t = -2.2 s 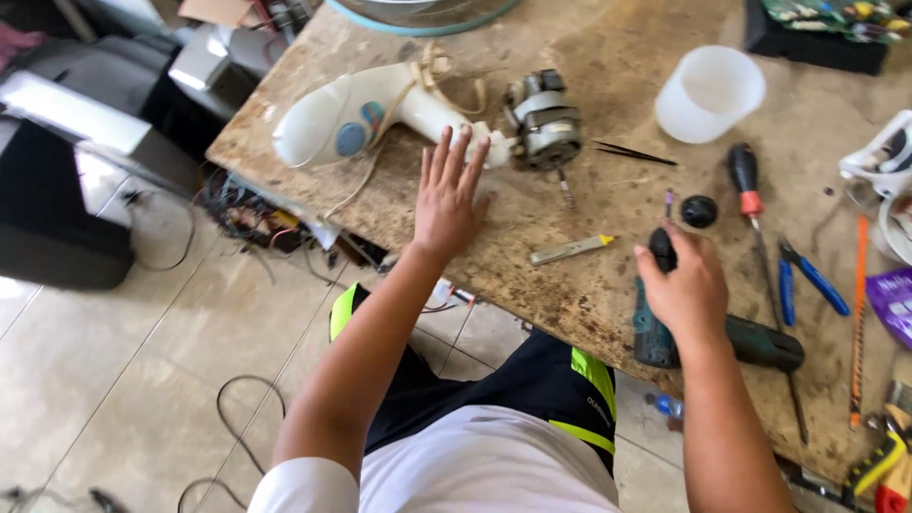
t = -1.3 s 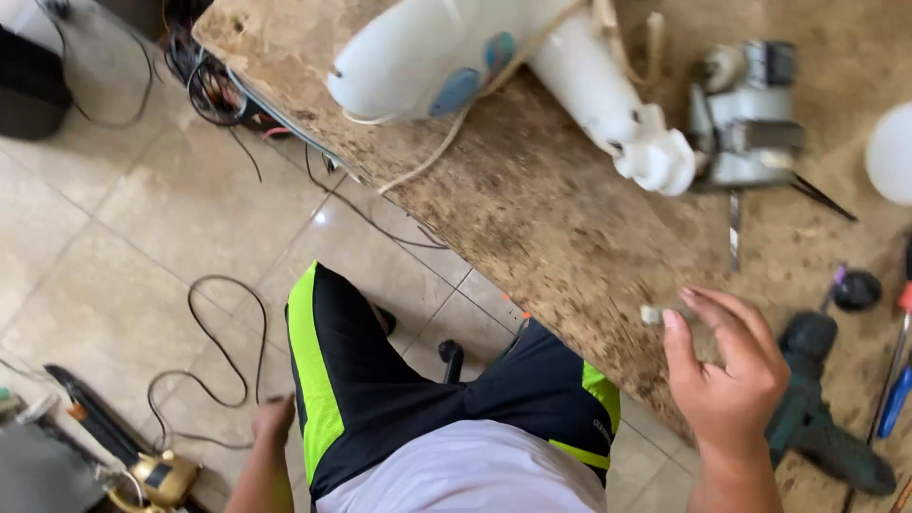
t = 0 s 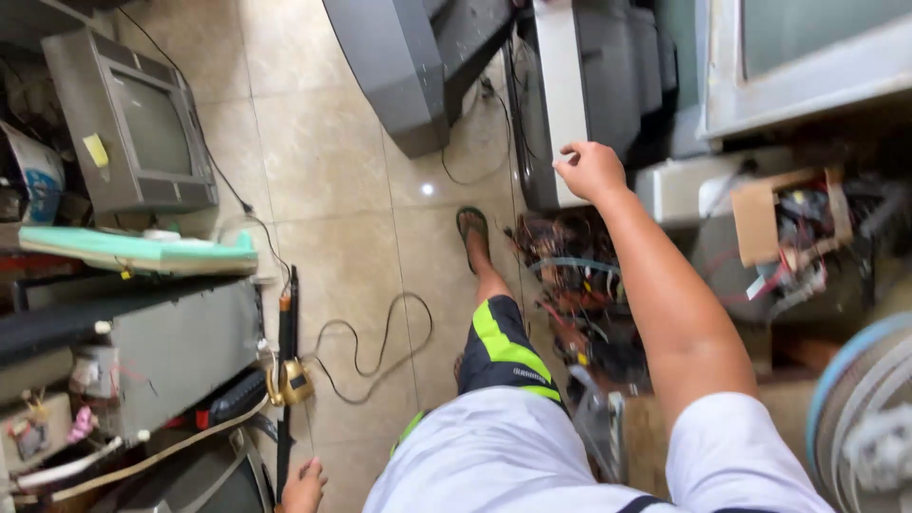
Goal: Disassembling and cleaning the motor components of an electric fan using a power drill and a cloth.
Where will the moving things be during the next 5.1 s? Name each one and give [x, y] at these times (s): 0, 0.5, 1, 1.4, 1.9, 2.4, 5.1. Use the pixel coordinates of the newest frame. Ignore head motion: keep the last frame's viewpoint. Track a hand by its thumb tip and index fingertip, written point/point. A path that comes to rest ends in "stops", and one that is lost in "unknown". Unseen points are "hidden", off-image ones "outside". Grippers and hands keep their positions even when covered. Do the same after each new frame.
pink cloth: hidden outside [533, 77] [509, 178] [536, 402] outside outside
right hand: [560, 164]/[565, 155] outside unknown

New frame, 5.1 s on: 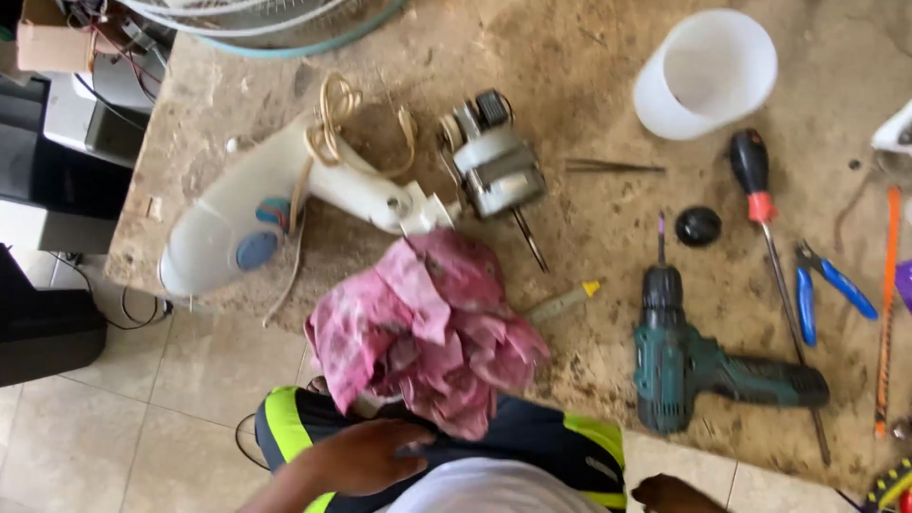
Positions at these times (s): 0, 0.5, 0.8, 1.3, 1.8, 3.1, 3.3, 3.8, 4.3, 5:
pink cloth: [425, 331] [437, 328] [464, 327] [454, 328] [445, 333] [502, 86] [502, 86] [459, 152] [490, 206] [481, 201]
white fan body with exposed motor: [331, 174] [322, 184] [323, 183] [327, 169] [297, 155] [318, 194] [318, 194] [321, 191] stops
dark green cordless drill: [691, 363] [691, 363] [691, 363] [714, 385] [694, 480] stops
utility knife with yellow tip: [561, 302] [561, 302] hidden hidden hidden [543, 325] [580, 341] stops
left hand: [425, 458]/[430, 450] [468, 259]/[435, 204] [478, 252]/[447, 210] [441, 228]/[445, 200] [420, 210]/[415, 164] [417, 269]/[421, 250] [417, 270]/[423, 235] [433, 271]/[407, 236] [433, 258]/[407, 232] [432, 264]/[414, 224]

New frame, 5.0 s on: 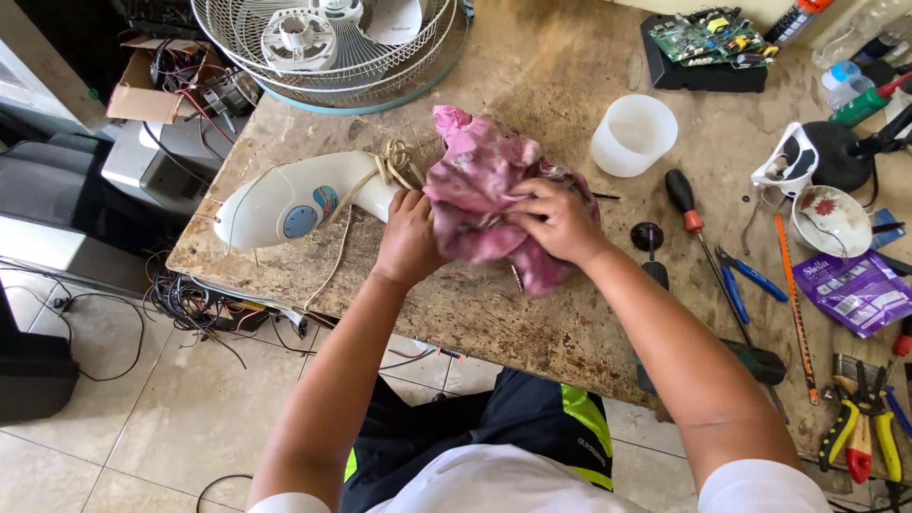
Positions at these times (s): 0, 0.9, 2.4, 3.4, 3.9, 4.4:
pink cloth: [496, 197] [535, 187] [529, 193] [531, 211] [529, 214] [541, 210]
white fan body with exposed motor: [370, 190] [356, 140] [339, 178] [364, 177] [367, 176] [366, 170]
left hand: [454, 251]/[446, 212] [469, 152]/[466, 117] [458, 99]/[436, 119] [470, 93]/[453, 116] [470, 85]/[453, 118] [468, 85]/[441, 124]
right hand: [511, 218]/[509, 214] [490, 178]/[496, 150] [474, 161]/[479, 157] [484, 235]/[471, 217] [485, 222]/[460, 201] [477, 203]/[466, 172]

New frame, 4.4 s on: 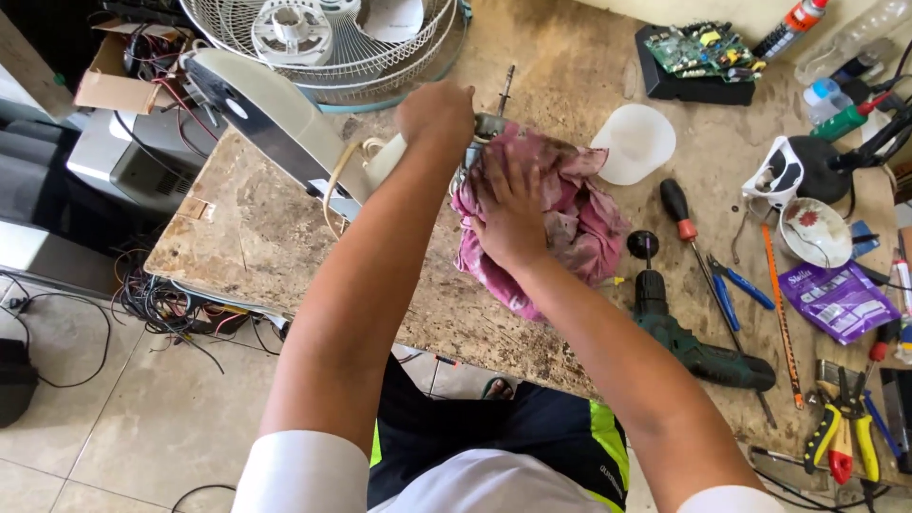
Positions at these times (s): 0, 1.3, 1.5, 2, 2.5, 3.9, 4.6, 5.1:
pink cloth: [546, 217] [577, 229] [552, 232] [577, 207] [567, 208] [589, 214] [587, 216] [578, 208]
white fan body with exposed motor: [363, 171] [365, 166] [367, 167] [339, 181] [331, 184] [321, 197] [323, 206] [339, 194]
left hand: [471, 87]/[442, 126] [479, 85]/[447, 125] [479, 83]/[451, 126] [466, 95]/[429, 126] [457, 98]/[423, 130] [461, 139]/[437, 136] [472, 154]/[444, 147] [485, 148]/[463, 154]
right hand: [480, 207]/[470, 176] [544, 237]/[545, 248] [456, 265]/[453, 251] [516, 179]/[514, 165] [511, 170]/[510, 158] [508, 149]/[519, 159] [539, 178]/[541, 176] [494, 209]/[494, 198]

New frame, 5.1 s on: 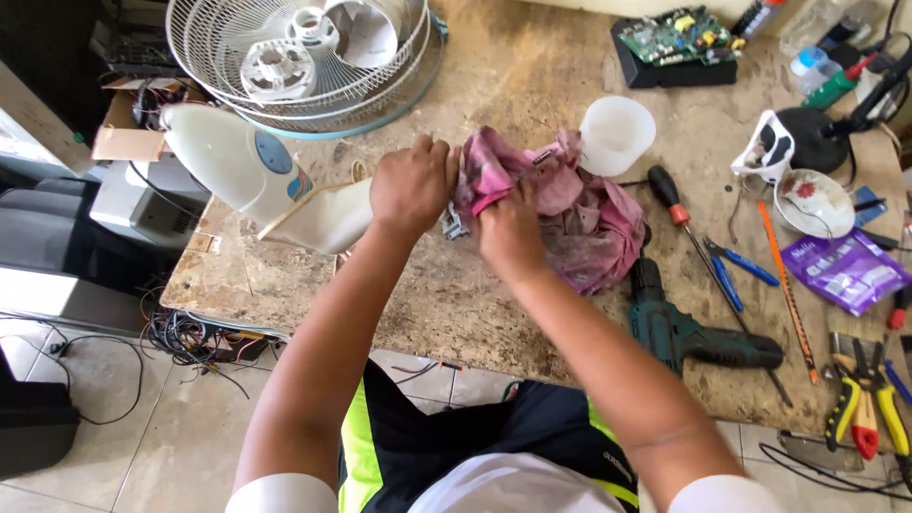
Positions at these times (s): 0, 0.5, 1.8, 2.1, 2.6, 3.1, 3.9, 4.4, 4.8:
pink cloth: [556, 207] [585, 213] [569, 227] [562, 232] [569, 224] [570, 227] [564, 221] [571, 233] [572, 247]
white fan body with exposed motor: [325, 218] [331, 225] [320, 228] [316, 226] [324, 227] [335, 227] [339, 205] [353, 196] [349, 197]
left hand: [458, 159]/[440, 167] [464, 155]/[443, 165] [437, 165]/[425, 173] [432, 164]/[422, 171] [441, 164]/[434, 162] [514, 182]/[508, 173] [491, 116]/[486, 113] [492, 136]/[490, 136] [471, 173]/[467, 155]
right hand: [474, 216]/[474, 205] [552, 205]/[553, 189] [535, 177]/[543, 191] [540, 227]/[550, 230] [522, 209]/[536, 215] [516, 220]/[529, 223] [502, 202]/[492, 210] [541, 197]/[555, 197] [554, 200]/[579, 177]

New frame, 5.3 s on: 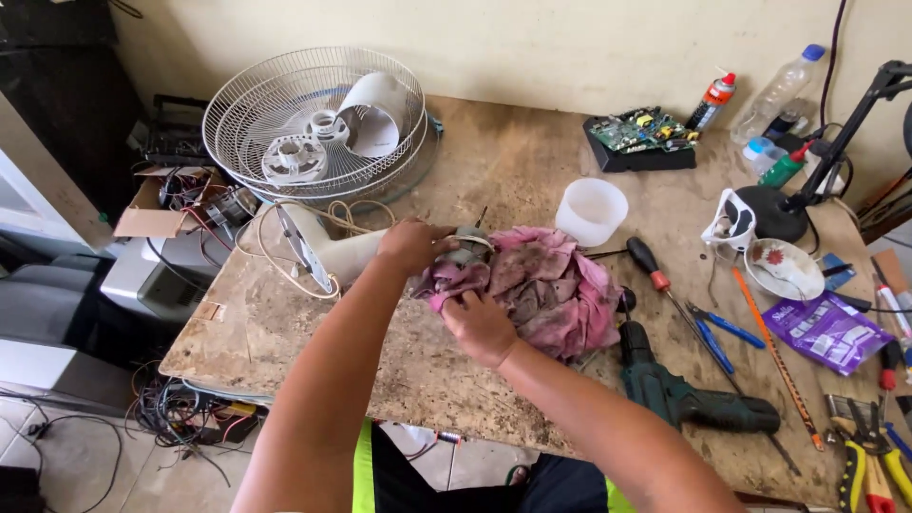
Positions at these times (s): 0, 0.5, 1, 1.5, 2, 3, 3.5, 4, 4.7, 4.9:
pink cloth: [530, 285] [536, 286] [526, 287] [521, 292] [518, 289] [536, 294] [534, 299] [541, 298] [557, 306] [552, 307]
white fan body with exposed motor: [349, 256] [353, 253] [351, 249] [351, 250] [354, 244] [353, 246] [348, 252] [355, 250] [349, 268] [346, 288]
left hand: [455, 241]/[455, 232] [453, 233]/[454, 228] [456, 232]/[456, 226] [449, 236]/[454, 228] [456, 234]/[457, 227] [456, 232]/[455, 226] [454, 238]/[454, 229] [452, 238]/[454, 230] [482, 252]/[458, 229] [484, 246]/[454, 229]
right hand: [449, 311]/[445, 306] [458, 297]/[448, 286] [447, 300]/[436, 283] [440, 285]/[430, 277] [468, 297]/[457, 268] [475, 321]/[464, 298] [490, 316]/[476, 298] [505, 287]/[493, 274] [561, 280]/[556, 271] [541, 283]/[535, 270]

